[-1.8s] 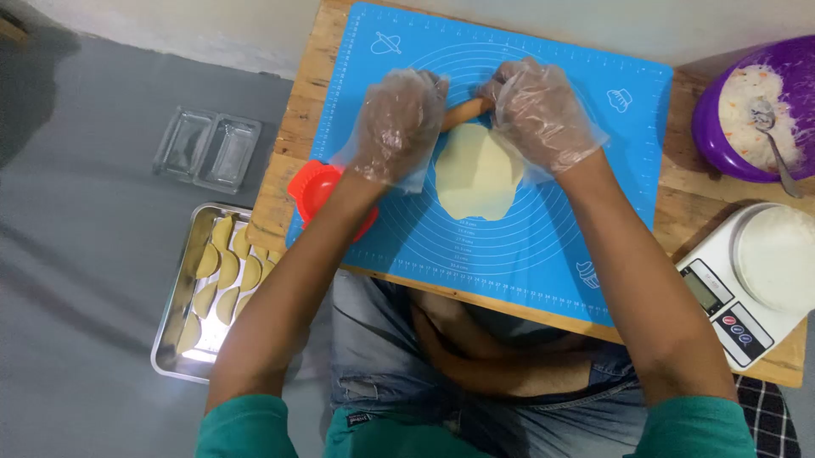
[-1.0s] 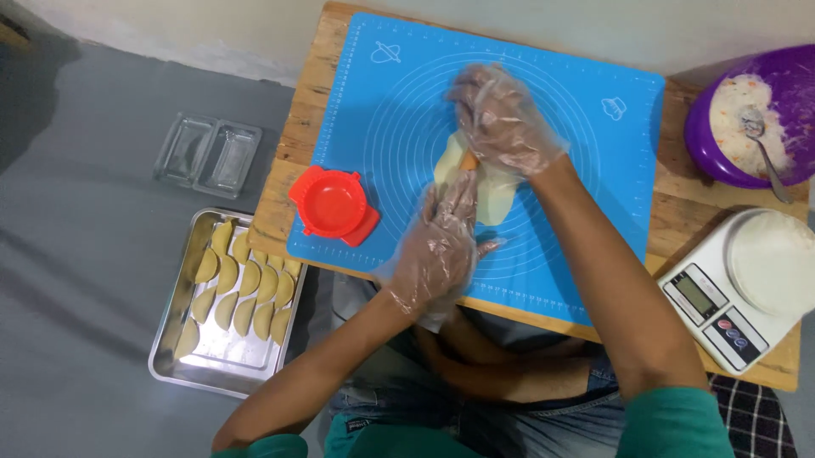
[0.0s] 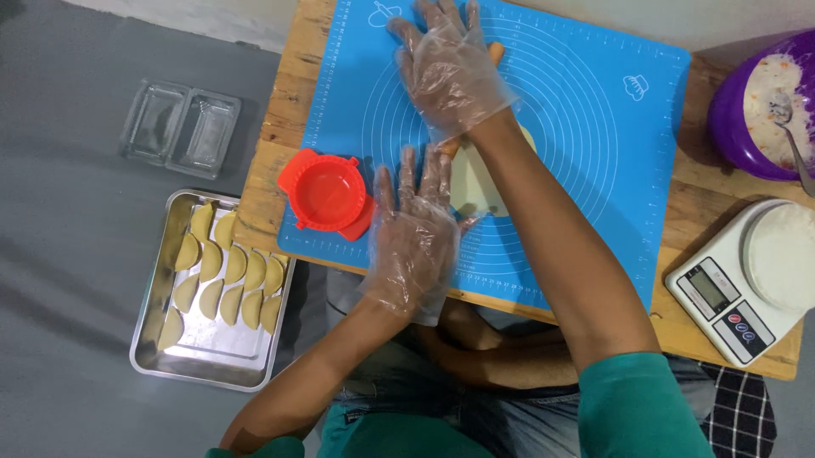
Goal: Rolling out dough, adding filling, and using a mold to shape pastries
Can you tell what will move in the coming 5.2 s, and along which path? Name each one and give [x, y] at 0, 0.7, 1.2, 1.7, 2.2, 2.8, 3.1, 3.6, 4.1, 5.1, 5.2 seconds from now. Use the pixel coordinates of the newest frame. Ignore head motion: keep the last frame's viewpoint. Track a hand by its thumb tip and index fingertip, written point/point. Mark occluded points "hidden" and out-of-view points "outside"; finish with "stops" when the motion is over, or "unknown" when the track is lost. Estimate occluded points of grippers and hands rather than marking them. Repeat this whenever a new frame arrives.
wooden rolling pin: [458, 127] [443, 134] [443, 127] [486, 158] [478, 194] [463, 179] [459, 173] [453, 186] [449, 198] [540, 167] [547, 162]
left hand: [475, 216]/[446, 153] [445, 201]/[414, 150] [409, 173]/[404, 152] [482, 242]/[467, 224] [515, 277]/[499, 255] [539, 88]/[532, 37] [540, 94]/[530, 29] [524, 108]/[515, 49] [470, 97]/[509, 64] [554, 39]/[607, 7] [597, 34]/[596, 1]
right hand: [397, 51]/[391, 20] [420, 15]/[423, 3] [470, 65]/[460, 60] [498, 119]/[476, 111] [455, 141]/[441, 109] [485, 224]/[497, 218] [477, 221]/[484, 220] [481, 241]/[480, 220] [481, 250]/[487, 221] [553, 227]/[559, 215] [540, 237]/[559, 210]

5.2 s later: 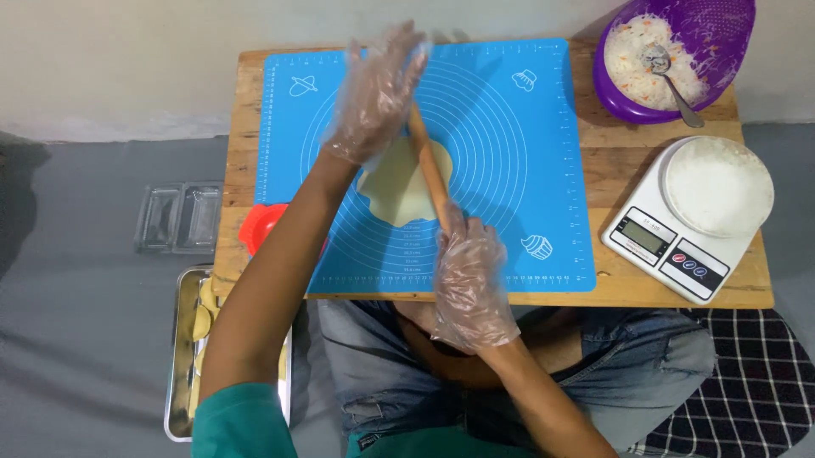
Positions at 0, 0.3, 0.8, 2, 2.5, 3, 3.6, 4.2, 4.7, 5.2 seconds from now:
wooden rolling pin: [428, 165] [427, 178] [431, 164] [425, 124] [397, 120] [423, 174] [429, 192] [443, 189] [457, 195] [487, 183]
left hand: [421, 59]/[426, 34] [407, 107]/[424, 76] [427, 120]/[407, 80] [419, 56]/[425, 47] [368, 33]/[382, 14] [428, 89]/[426, 79] [455, 110]/[445, 85] [498, 112]/[486, 77] [522, 110]/[499, 80] [437, 67]/[475, 21]
right hand: [443, 229]/[453, 202] [452, 209]/[448, 187] [456, 157]/[449, 159] [451, 52]/[466, 67] [444, 133]/[438, 117] [428, 206]/[432, 189] [431, 211]/[446, 205] [421, 233]/[433, 214] [435, 234]/[452, 219] [484, 228]/[504, 198]

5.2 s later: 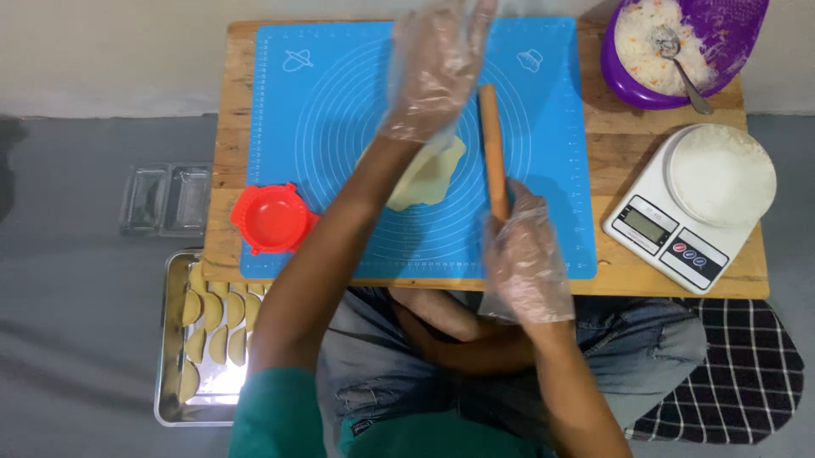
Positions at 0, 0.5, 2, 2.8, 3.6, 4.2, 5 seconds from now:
wooden rolling pin: [495, 165] [411, 152] [403, 158] [414, 175] [420, 196] [424, 240] [420, 140]
left hand: [445, 41]/outside [385, 60]/[376, 34] [410, 122]/[383, 83] [412, 157]/[387, 118] [430, 189]/[405, 150] [380, 265]/[384, 220] [396, 54]/[378, 33]
right hand: [491, 213]/[513, 181] [446, 137]/[438, 136] [446, 158]/[438, 147] [403, 106]/[403, 84] [411, 148]/[410, 99] [446, 253]/[445, 227] [419, 143]/[410, 129]

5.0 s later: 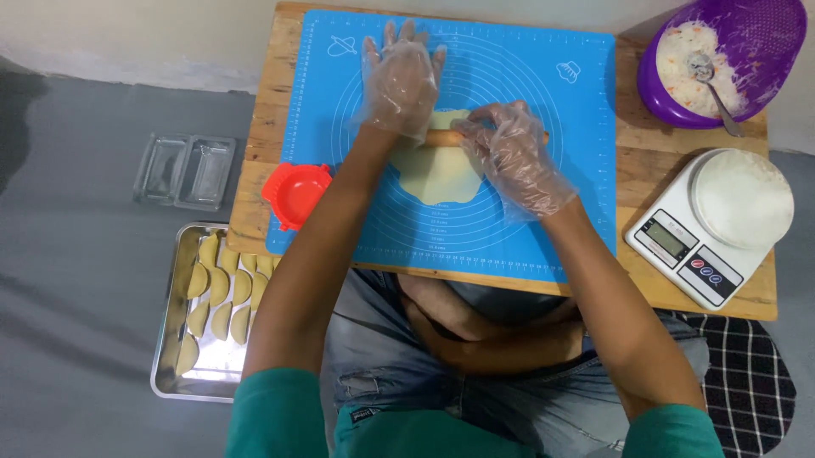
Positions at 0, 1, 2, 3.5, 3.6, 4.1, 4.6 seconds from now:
wooden rolling pin: [458, 137] [455, 160] [455, 184] [470, 188] [470, 166] [465, 148] [461, 158]
left hand: [444, 51]/[426, 29] [457, 108]/[439, 65] [441, 159]/[432, 113] [394, 132]/[388, 104] [415, 93]/[418, 71] [477, 58]/[455, 21] [478, 84]/[456, 40]
right hand: [460, 139]/[454, 125] [474, 174]/[460, 166] [447, 127]/[470, 84] [464, 197]/[477, 188] [456, 168]/[478, 155] [463, 138]/[461, 130] [463, 162]/[482, 166]

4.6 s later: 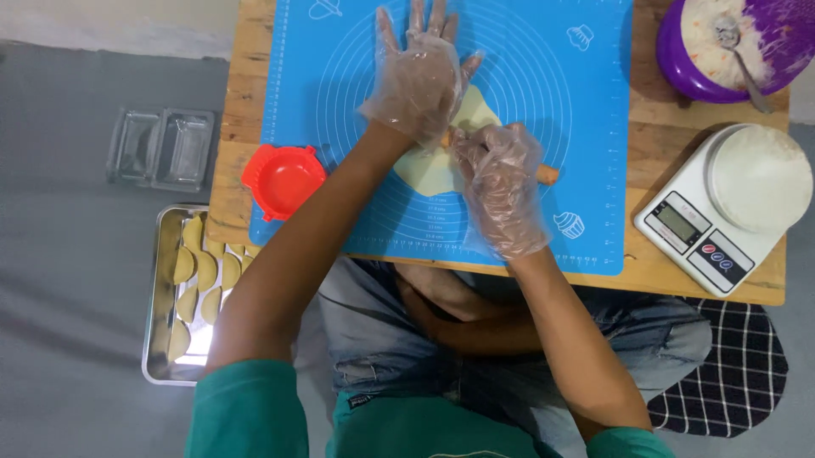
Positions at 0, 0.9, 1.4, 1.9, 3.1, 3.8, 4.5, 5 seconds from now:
wooden rolling pin: [461, 144] [446, 169] [442, 184] [439, 199] [589, 129] [574, 137] stops
red plastic dumpling mold: [288, 183] [288, 183] [288, 183] [288, 183] [342, 207] [340, 197] stops
left hand: [480, 58]/[455, 5] [458, 114]/[441, 58] [368, 115]/[404, 76] [407, 174]/[397, 128] [368, 255]/[326, 219] [357, 225]/[341, 228] [349, 212]/[330, 194] [453, 80]/[455, 87]
right hand: [464, 149]/[484, 154] [473, 131]/[486, 102] [448, 160]/[476, 110] [432, 202]/[458, 166] [595, 153]/[603, 138] [495, 114]/[501, 116] [491, 106]/[490, 109] [481, 119]/[492, 94]

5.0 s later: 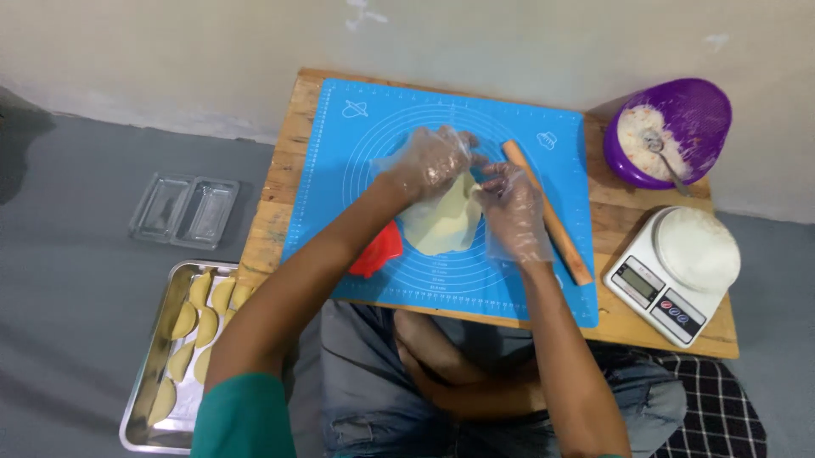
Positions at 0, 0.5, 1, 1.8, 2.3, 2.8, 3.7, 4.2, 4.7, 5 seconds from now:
flat pale dough sheet: [441, 210] [438, 213] [437, 212] [453, 215] [418, 222] [352, 269] [359, 237] [357, 248] [360, 267] [353, 247]
left hand: [456, 163]/[457, 168] [462, 171]/[456, 169] [443, 176]/[442, 169] [436, 192]/[443, 177] [403, 197]/[407, 185] [330, 242]/[330, 227] [338, 191]/[338, 190] [346, 206]/[348, 197] [331, 244]/[342, 229] [337, 245]/[337, 234]
right hand: [478, 191]/[485, 174] [477, 193]/[480, 176] [472, 203]/[478, 182] [478, 200]/[482, 170] [446, 209]/[440, 186] [366, 245]/[358, 218] [365, 202]/[360, 183] [350, 219]/[345, 197] [335, 246]/[324, 231] [354, 246]/[350, 214]

